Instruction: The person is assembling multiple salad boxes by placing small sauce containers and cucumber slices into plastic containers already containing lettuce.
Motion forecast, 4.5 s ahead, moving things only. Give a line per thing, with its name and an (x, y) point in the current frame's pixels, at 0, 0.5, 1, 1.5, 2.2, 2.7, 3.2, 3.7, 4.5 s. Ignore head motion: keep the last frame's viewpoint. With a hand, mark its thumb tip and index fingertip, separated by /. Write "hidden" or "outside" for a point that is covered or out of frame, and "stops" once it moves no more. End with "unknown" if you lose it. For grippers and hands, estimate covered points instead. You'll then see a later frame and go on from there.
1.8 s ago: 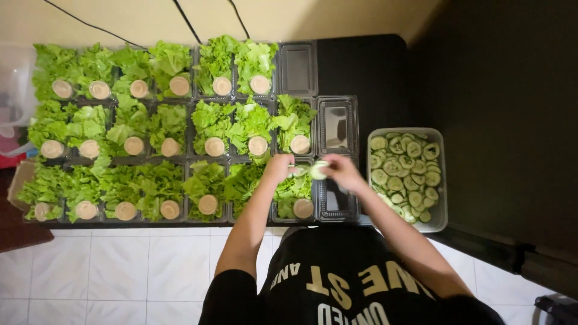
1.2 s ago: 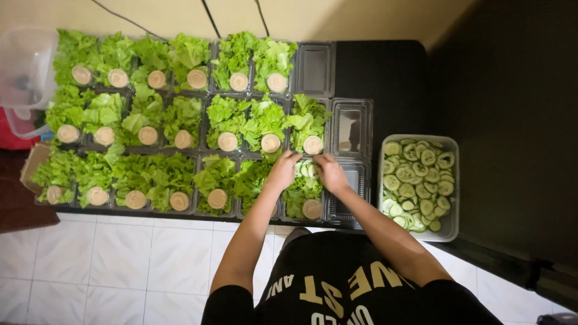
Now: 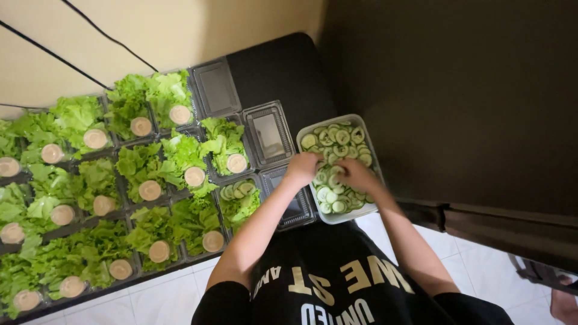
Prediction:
bunch of cucumber slices: hidden (313, 166) (321, 171) (309, 177) (220, 131) (215, 131) (214, 125) (218, 129) (218, 129)
left hand: (320, 162)/(317, 169) (308, 165)/(306, 155) (315, 162)/(319, 161) (311, 175)/(308, 164) (220, 126)/(221, 121) (205, 127)/(208, 123) (209, 134)/(208, 126) (315, 146)/(317, 137) (333, 145)/(335, 145)
right hand: (336, 174)/(332, 162) (337, 180)/(333, 163) (324, 166)/(327, 161) (329, 165)/(324, 165) (336, 186)/(336, 177) (219, 125)/(214, 120) (223, 119)/(223, 118) (326, 141)/(331, 127) (342, 145)/(343, 141)

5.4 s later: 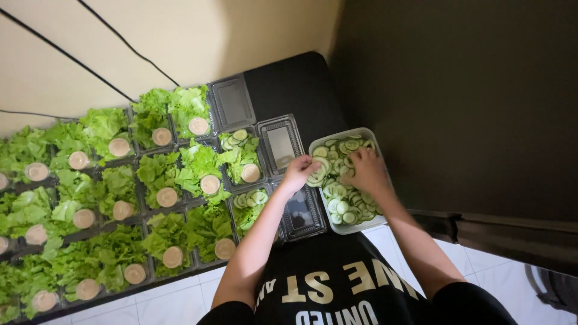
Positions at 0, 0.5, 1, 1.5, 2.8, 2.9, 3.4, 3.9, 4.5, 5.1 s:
bunch of cucumber slices: (317, 172) (325, 180) (322, 193) (278, 198) (207, 213) (204, 214) hidden hidden (204, 214) (204, 214)
left hand: (320, 164)/(318, 164) (329, 172)/(327, 164) (329, 188)/(331, 178) (283, 201)/(282, 183) (209, 216)/(206, 207) (207, 217)/(203, 208) (219, 194)/(219, 190) (220, 184)/(222, 185) (331, 195)/(331, 187) (325, 189)/(324, 187)
right hand: (340, 177)/(348, 156) (359, 164)/(357, 152) (329, 200)/(324, 186) (297, 192)/(296, 186) (315, 209)/(312, 203) (334, 197)/(332, 192) (348, 190)/(349, 183) (348, 191)/(350, 186) (361, 182)/(362, 175) (375, 187)/(377, 181)

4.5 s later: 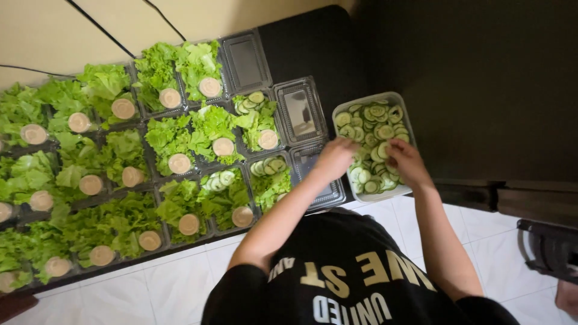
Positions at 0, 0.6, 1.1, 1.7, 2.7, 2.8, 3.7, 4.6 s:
bunch of cucumber slices: hidden hidden hidden hidden hidden hidden (378, 152) (357, 160)
left hand: (356, 162)/(357, 153) (357, 154)/(354, 152) (223, 177)/(223, 174) (390, 167)/(380, 156) (391, 149)/(376, 135) (400, 149)/(385, 133) (386, 142)/(377, 127) (359, 145)/(349, 139)
right hand: (387, 149)/(388, 142) (401, 155)/(402, 149) (382, 153)/(384, 143) (418, 159)/(421, 143) (410, 171)/(408, 157) (409, 170)/(407, 157) (404, 148)/(403, 139) (362, 164)/(374, 152)

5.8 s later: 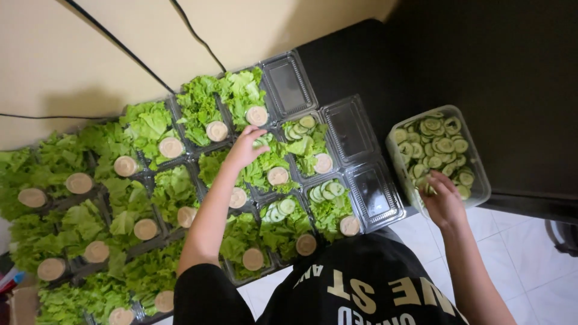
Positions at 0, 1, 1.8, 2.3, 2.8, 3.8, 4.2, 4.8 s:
bunch of cucumber slices: hidden hidden hidden hidden (453, 152) (453, 176) (447, 173) (408, 185)
left hand: (270, 152)/(266, 134) (250, 147)/(257, 138) (431, 138)/(449, 128) (453, 127)/(449, 132) (440, 152)/(433, 140) (447, 172)/(427, 160) (452, 171)/(429, 158) (409, 180)/(393, 164)
right hand: (429, 177)/(432, 172) (279, 131)/(274, 121) (464, 166)/(465, 153) (447, 150)/(445, 139) (429, 147)/(426, 135) (460, 178)/(459, 157) (454, 171)/(459, 152) (423, 177)/(415, 165)

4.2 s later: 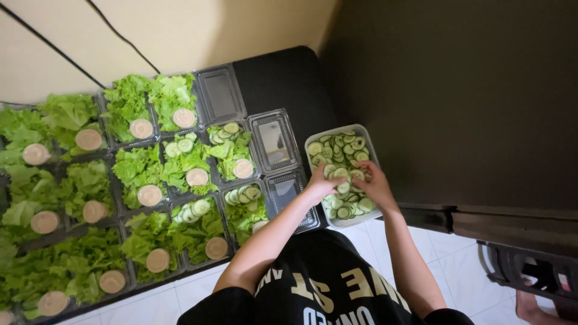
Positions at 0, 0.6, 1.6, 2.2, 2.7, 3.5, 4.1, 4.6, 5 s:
bunch of cucumber slices: (339, 178) (299, 185) (128, 227) (120, 232) (119, 233) (123, 231) (126, 230) (151, 221) (147, 223)
left hand: (347, 178)/(334, 167) (307, 183)/(299, 169) (143, 225)/(146, 226) (111, 239)/(108, 232) (132, 240)/(122, 237) (158, 227)/(157, 210) (224, 220)/(226, 210) (147, 222)/(140, 210) (287, 183)/(293, 172)
right hand: (353, 180)/(358, 162) (319, 180)/(314, 170) (147, 218)/(141, 216) (152, 210)/(148, 207) (146, 202)/(141, 201) (324, 192)/(328, 177) (234, 227)/(226, 228) (355, 194)/(357, 185) (336, 188)/(332, 174)

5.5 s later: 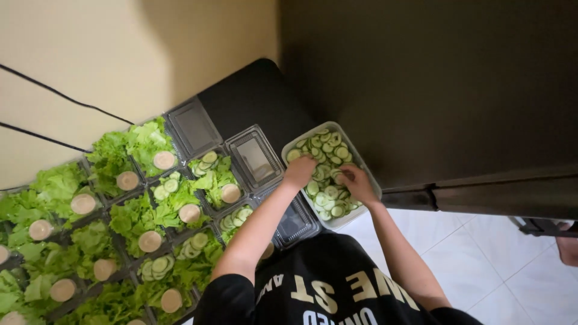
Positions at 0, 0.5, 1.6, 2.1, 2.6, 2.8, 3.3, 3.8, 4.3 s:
bunch of cucumber slices: hidden (316, 171) (297, 167) (316, 177) (295, 169) (293, 175) (314, 181) (313, 184) (233, 207)
left hand: (309, 171)/(313, 169) (315, 169)/(322, 158) (298, 159)/(294, 154) (321, 165)/(317, 164) (295, 162)/(291, 160) (295, 168)/(290, 164) (321, 178)/(314, 169) (320, 175)/(314, 169) (233, 204)/(234, 190)
right hand: (340, 178)/(340, 168) (337, 172)/(336, 160) (324, 167)/(323, 157) (325, 164)/(319, 156) (316, 184)/(315, 169) (321, 172)/(323, 163) (323, 166)/(319, 162) (319, 168)/(319, 167) (284, 174)/(286, 172)

